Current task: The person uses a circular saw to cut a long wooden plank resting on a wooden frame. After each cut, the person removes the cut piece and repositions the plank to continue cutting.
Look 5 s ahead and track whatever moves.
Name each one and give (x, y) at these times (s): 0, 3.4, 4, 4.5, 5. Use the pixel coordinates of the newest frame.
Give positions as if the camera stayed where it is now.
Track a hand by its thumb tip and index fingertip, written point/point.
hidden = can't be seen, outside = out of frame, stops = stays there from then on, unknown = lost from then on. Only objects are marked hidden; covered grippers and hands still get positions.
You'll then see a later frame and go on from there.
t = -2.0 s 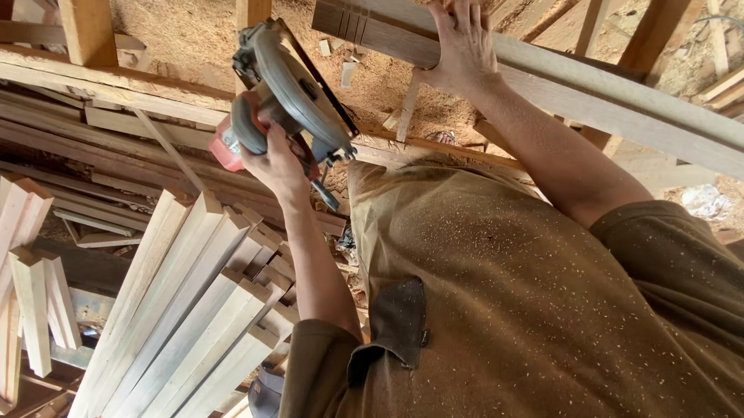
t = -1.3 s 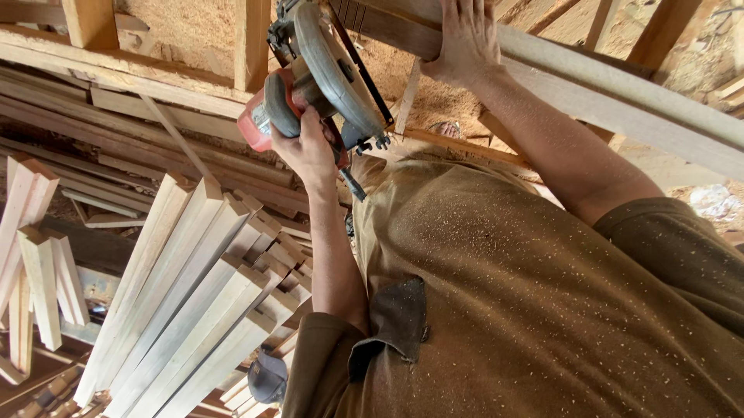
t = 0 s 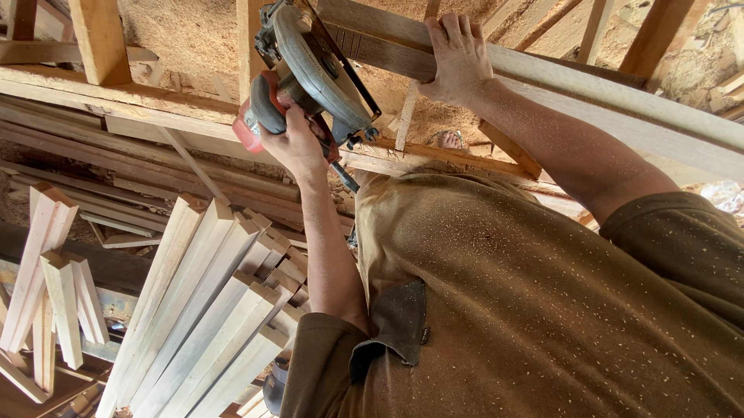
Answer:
red and grey circular saw: (305, 84) (286, 70) (266, 107) (269, 97) (259, 93)
long pale wooden plank: (546, 91) hidden (551, 23) (559, 4) outside
left hand: (287, 102)/(264, 82) (265, 87)/(247, 68) (261, 127)/(243, 111) (272, 122)/(253, 106) (271, 116)/(247, 110)

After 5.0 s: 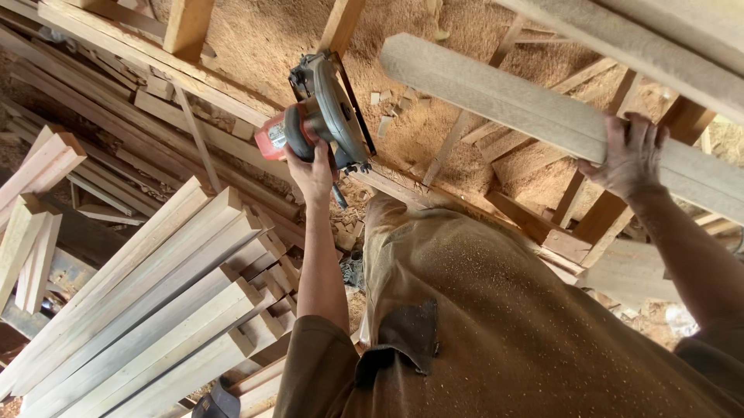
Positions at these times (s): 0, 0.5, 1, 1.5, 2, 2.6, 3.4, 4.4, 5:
red and grey circular saw: (320, 118) (316, 118) (317, 129) (317, 129) (317, 129) (317, 129) (323, 130) (333, 135) (334, 138)
long pale wooden plank: (587, 130) (596, 138) (549, 107) (438, 34) outside outside outside outside hidden
long pale wooden plank: hidden hidden hidden hidden hidden hidden (593, 38) hidden (592, 216)
left hand: (320, 141)/(299, 129) (307, 144)/(270, 139) (489, 166)/(474, 149) (478, 68)/(503, 73) outside outside (326, 141)/(305, 132) (322, 156)/(286, 143) (314, 154)/(284, 146)
right hand: (573, 170)/(602, 109) (577, 170)/(586, 110) (561, 132)/(572, 76) (400, 11)/outside (640, 89)/(613, 103) outside (441, 22)/outside unknown

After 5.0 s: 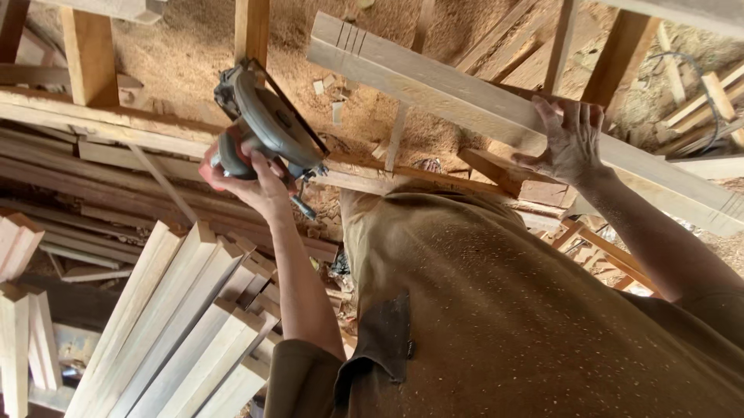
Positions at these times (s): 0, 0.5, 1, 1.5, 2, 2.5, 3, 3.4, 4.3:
red and grey circular saw: (265, 128) (262, 129) (291, 128) (303, 124) (305, 118) (302, 112) (297, 101) (286, 95) (308, 119)
long pale wooden plank: (541, 130) (520, 121) (513, 125) (514, 129) (517, 132) (515, 129) (522, 133) (524, 132) hidden
left hand: (251, 150)/(218, 151) (253, 147)/(238, 133) (283, 152)/(270, 135) (295, 149)/(273, 125) (295, 146)/(267, 119) (289, 137)/(263, 113) (284, 125)/(265, 104) (269, 115)/(240, 83) (298, 144)/(273, 117)
right hand: (516, 166)/(534, 100) (398, 76)/(422, 42) (403, 88)/(422, 61) (402, 91)/(421, 68) (401, 93)/(421, 70) (401, 96)/(421, 72) (403, 97)/(424, 68) (429, 135)/(434, 83) unknown

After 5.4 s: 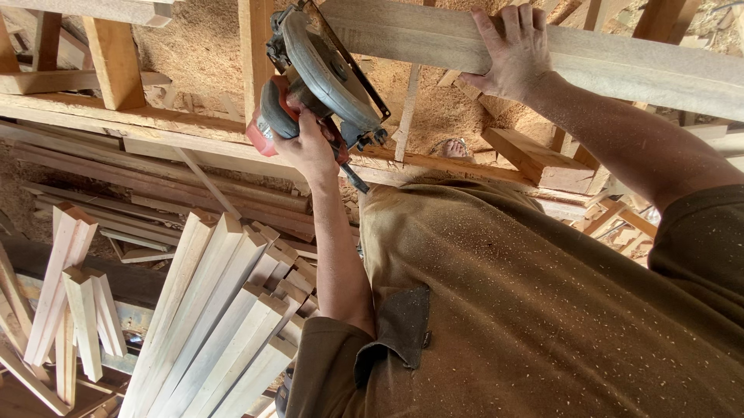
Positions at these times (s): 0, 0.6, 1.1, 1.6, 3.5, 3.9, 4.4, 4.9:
red and grey circular saw: (316, 84) (301, 62) (271, 112) (277, 112) (286, 118) (284, 120) (280, 117) (303, 100)
long pale wooden plank: (564, 56) (567, 55) (544, 53) (552, 50) outside outside hidden hidden
long pale wooden plank: hidden hidden hidden hidden hidden (573, 118) (542, 110) (540, 112)
left hand: (304, 111)/(289, 97) (284, 79)/(266, 61) (264, 131)/(248, 116) (276, 140)/(271, 130) (280, 141)/(257, 114) (277, 143)/(257, 119) (269, 140)/(242, 114) (297, 127)/(276, 97)
right hand: (467, 79)/(480, 12) (469, 79)/(480, 5) (482, 75)/outside (491, 70)/outside unknown

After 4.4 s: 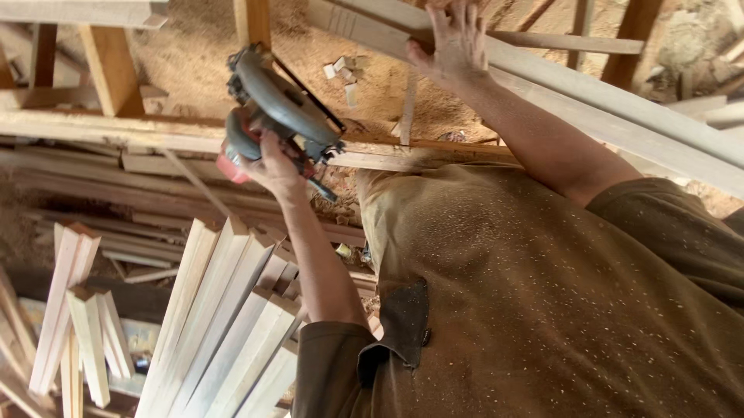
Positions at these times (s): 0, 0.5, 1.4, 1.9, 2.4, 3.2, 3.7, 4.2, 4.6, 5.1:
red and grey circular saw: (279, 114) (301, 94) (308, 86) (304, 77) (300, 68) (291, 86) (297, 93) (316, 86) (316, 81) (310, 68)
long pale wooden plank: (541, 91) (538, 93) (537, 95) (540, 97) (541, 95) (542, 94) (551, 63) (551, 69) (550, 73) (553, 77)
left hand: (269, 136)/(241, 113) (297, 120)/(274, 93) (300, 112)/(280, 85) (294, 105)/(271, 77) (288, 92)/(267, 64) (276, 111)/(247, 81) (290, 125)/(262, 96) (307, 114)/(286, 85) (306, 107)/(290, 89) (296, 93)/(274, 65)
right hand: (410, 44)/outside (414, 55)/(426, 10) (412, 56)/(422, 8) (412, 62)/(425, 17) (411, 63)/(427, 20) (475, 86)/(452, 48) (439, 70)/outside (442, 81)/outside (443, 85)/outside (449, 83)/outside

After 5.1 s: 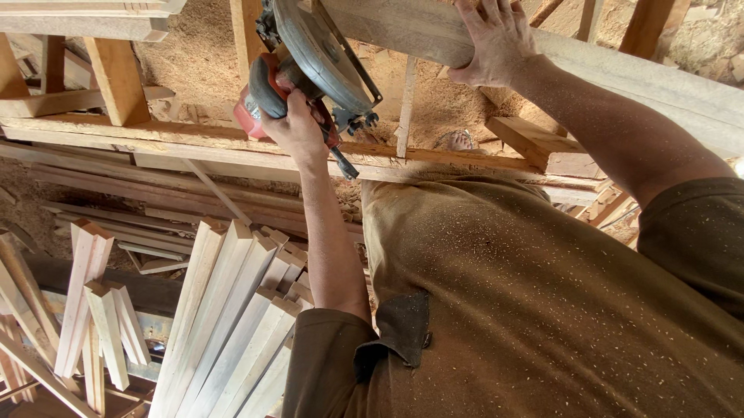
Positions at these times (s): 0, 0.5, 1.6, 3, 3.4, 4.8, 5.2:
red and grey circular saw: (308, 67) (288, 79) (271, 110) (268, 107) (271, 109) (297, 113) (306, 114)
long pale wooden plank: (564, 70) (563, 61) (587, 30) (593, 33) (593, 13) outside outside
left hand: (294, 94)/(273, 66) (273, 99)/(251, 72) (276, 137)/(267, 123) (279, 131)/(273, 123) (286, 127)/(278, 116) (326, 142)/(312, 129) (334, 145)/(320, 136)
right hand: (454, 78)/outside (458, 76)/outside (474, 49)/outside (529, 68)/outside (564, 53)/outside unknown

